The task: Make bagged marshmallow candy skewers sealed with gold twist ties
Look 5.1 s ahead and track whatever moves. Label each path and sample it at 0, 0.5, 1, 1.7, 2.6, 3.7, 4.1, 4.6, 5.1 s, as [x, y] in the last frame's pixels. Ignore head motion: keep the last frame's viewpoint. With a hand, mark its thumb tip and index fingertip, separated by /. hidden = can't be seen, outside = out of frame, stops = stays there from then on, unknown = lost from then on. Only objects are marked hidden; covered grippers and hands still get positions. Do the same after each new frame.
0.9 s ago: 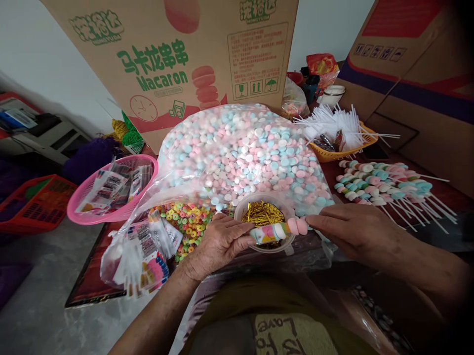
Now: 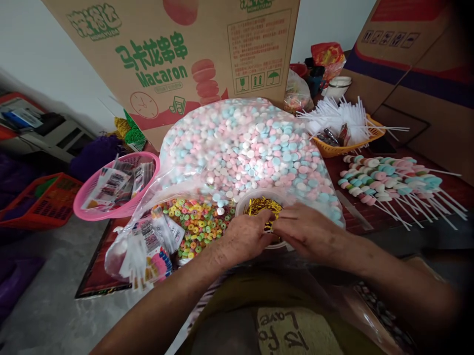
pastel marshmallow skewer: [262, 237] [247, 244] [234, 254] [225, 274] [220, 251] [238, 243] [232, 257] [224, 265] [220, 251]
clear printed candy bag: [254, 240] [246, 246] [230, 269] [221, 278] [218, 262] [234, 262] [230, 265] [221, 274] [219, 262]
gold twist tie: hidden hidden hidden hidden hidden [240, 233] [231, 233] [229, 245] [225, 230]
left hand: [274, 237]/[274, 220] [251, 247]/[250, 258] [239, 231]/[243, 252] [251, 252]/[245, 268] [228, 230]/[229, 233] [244, 242]/[246, 251] [237, 239]/[238, 251] [226, 246]/[238, 252] [223, 228]/[224, 236]
right hand: [279, 230]/[280, 239] [271, 221]/[275, 231] [244, 240]/[254, 249] [250, 254]/[237, 248] [260, 210]/[259, 219] [243, 235]/[246, 237] [237, 240]/[244, 250] [227, 251]/[209, 240] [227, 233]/[232, 243]

